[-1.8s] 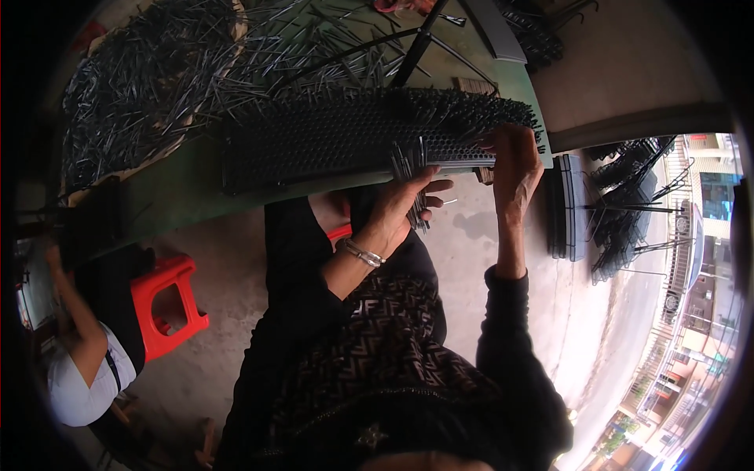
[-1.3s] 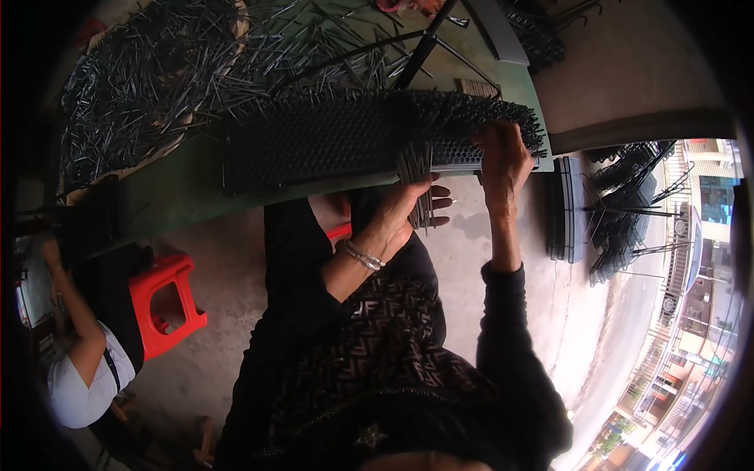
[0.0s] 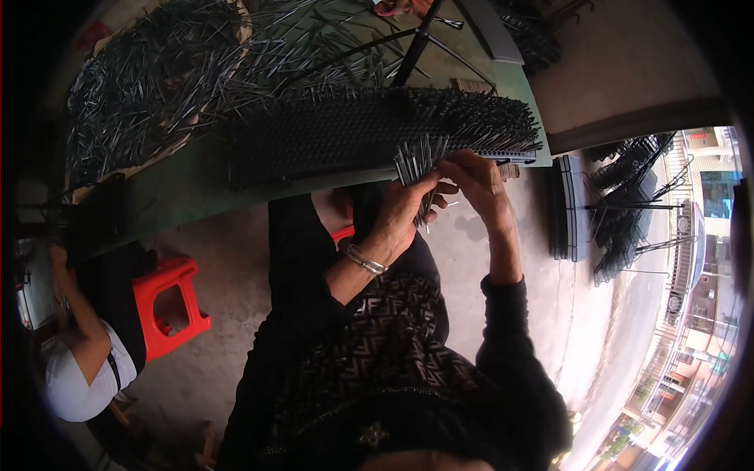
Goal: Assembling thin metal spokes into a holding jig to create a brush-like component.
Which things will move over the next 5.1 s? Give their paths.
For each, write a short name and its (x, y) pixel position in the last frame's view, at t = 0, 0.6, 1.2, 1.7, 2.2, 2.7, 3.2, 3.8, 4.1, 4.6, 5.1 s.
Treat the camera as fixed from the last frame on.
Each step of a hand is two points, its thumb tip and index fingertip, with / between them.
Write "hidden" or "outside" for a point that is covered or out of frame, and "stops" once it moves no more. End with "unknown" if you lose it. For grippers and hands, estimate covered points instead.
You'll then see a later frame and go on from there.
bundle of thin metal spokes: (419, 174) (422, 180) (418, 179) (411, 175) (415, 177) (413, 174) (416, 176) (413, 175) (419, 182) (425, 189) (429, 193)
left hand: (437, 174)/(442, 175) (443, 186)/(444, 185) (436, 187)/(438, 188) (427, 169)/(433, 173) (426, 168)/(435, 173) (427, 174)/(432, 180) (430, 177)/(435, 182) (431, 173)/(438, 178) (438, 182)/(443, 185) (441, 195)/(444, 199) (448, 198)/(450, 205)
right hand: (449, 162)/(447, 158) (461, 153)/(452, 159) (457, 157)/(449, 161) (495, 127)/(489, 122) (488, 121)/(484, 118) (479, 126)/(475, 123) (464, 113)/(464, 114) (464, 128)/(471, 127) (449, 162)/(444, 172) (467, 165)/(454, 167) (470, 174)/(463, 181)

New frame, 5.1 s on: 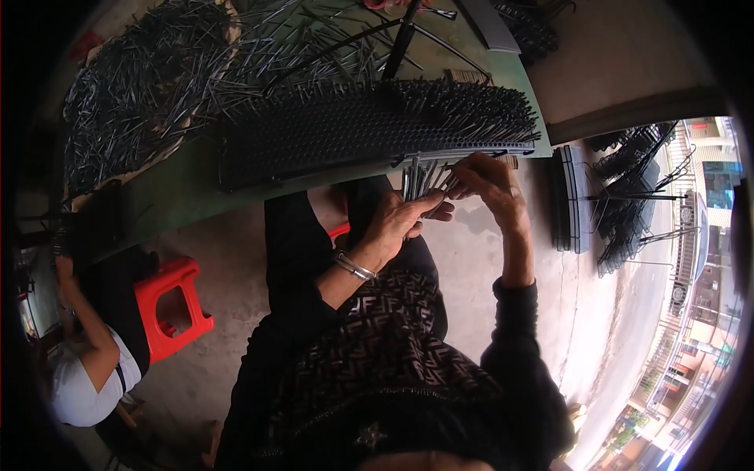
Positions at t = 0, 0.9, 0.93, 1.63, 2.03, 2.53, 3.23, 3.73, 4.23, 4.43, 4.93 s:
bundle of thin metal spokes: (422, 187) (413, 173) (413, 173) (410, 172) (412, 178) (419, 184) (410, 180) (411, 180) (414, 180) (413, 182) (420, 186)
left hand: (441, 192)/(445, 199) (431, 164)/(437, 169) (430, 164)/(436, 170) (425, 166)/(433, 174) (431, 174)/(439, 183) (443, 185)/(445, 194) (424, 169)/(434, 177) (427, 176)/(437, 181) (432, 177)/(442, 184) (432, 178)/(441, 185) (439, 187)/(447, 192)
right hand: (463, 166)/(457, 174) (496, 127)/(490, 125) (495, 127)/(491, 125) (472, 127)/(468, 121) (470, 136)/(470, 126) (453, 176)/(447, 181) (508, 132)/(506, 129) (498, 132)/(495, 132) (482, 127)/(481, 129) (485, 130)/(486, 136) (480, 136)/(484, 146)

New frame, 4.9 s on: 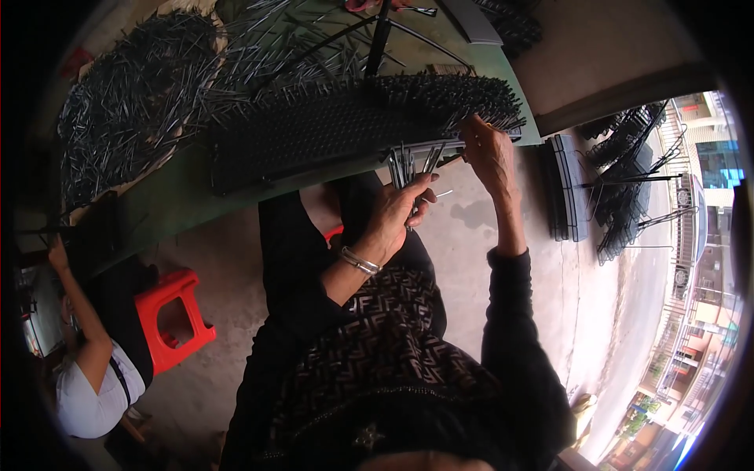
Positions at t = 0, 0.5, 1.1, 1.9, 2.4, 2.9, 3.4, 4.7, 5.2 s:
bundle of thin metal spokes: (409, 178) (417, 184) (394, 171) (393, 171) (386, 169) (376, 166) (391, 178) (391, 192) (384, 172)
left hand: (428, 177)/(437, 182) (439, 193)/(444, 196) (408, 158)/(414, 162) (405, 165)/(415, 177) (401, 162)/(413, 170) (390, 165)/(406, 175) (402, 179)/(418, 187) (407, 195)/(417, 205) (401, 162)/(414, 171)
right hand: (466, 125)/(471, 135) (460, 167)/(456, 168) (502, 115)/(501, 113) (494, 112)/(490, 112) (483, 116)/(480, 109) (490, 116)/(493, 112) (431, 147)/(431, 140) (427, 174)/(419, 172) (484, 132)/(483, 126)

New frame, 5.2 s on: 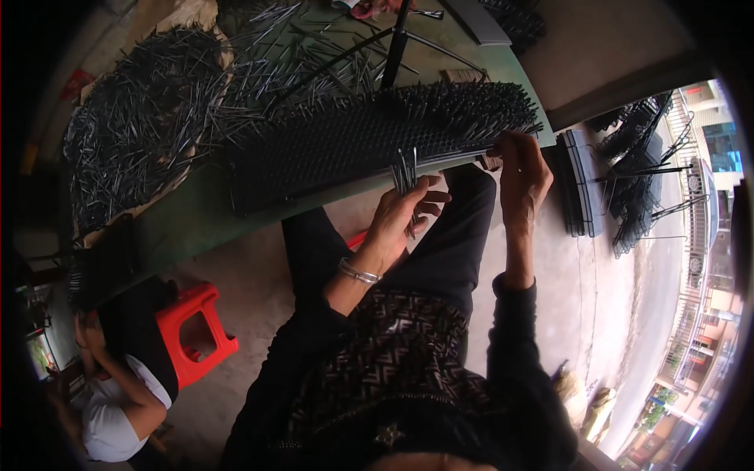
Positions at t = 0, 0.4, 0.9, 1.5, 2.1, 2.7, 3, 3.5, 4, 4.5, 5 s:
left hand: (423, 176)/(436, 184) (418, 174)/(434, 179) (416, 177)/(429, 185) (415, 178)/(425, 184) (419, 180)/(432, 186) (424, 185)/(434, 191) (410, 172)/(423, 177) (410, 177)/(422, 179) (406, 178)/(419, 178) (404, 178)/(416, 177) (410, 176)/(422, 179)
right hand: (504, 143)/(502, 137) (498, 126)/(496, 121) (491, 121)/(489, 117) (472, 121)/(472, 115) (468, 135)/(475, 117) (449, 162)/(446, 167) (482, 115)/(480, 112) (473, 104)/(473, 102) (465, 100)/(465, 100) (451, 104)/(450, 101) (453, 106)/(451, 103)

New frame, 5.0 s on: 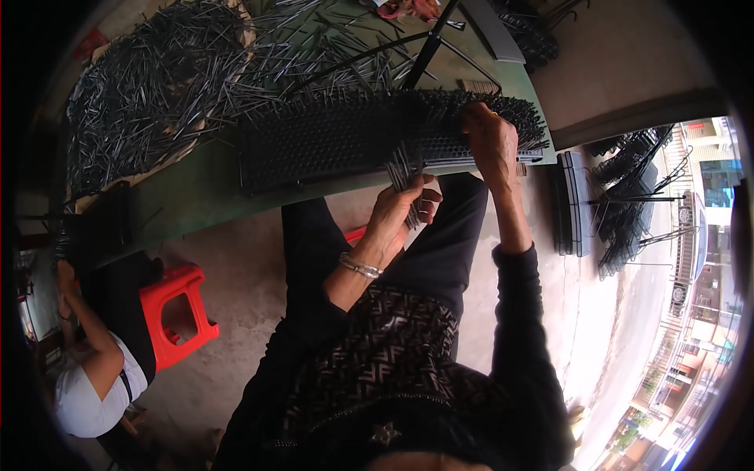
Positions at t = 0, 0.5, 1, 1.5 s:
left hand: (421, 176)/(431, 180) (422, 175)/(432, 181) (435, 183)/(444, 188) (423, 174)/(432, 180)
right hand: (470, 114)/(467, 112) (472, 122)/(471, 113) (448, 169)/(446, 167) (504, 144)/(503, 140)

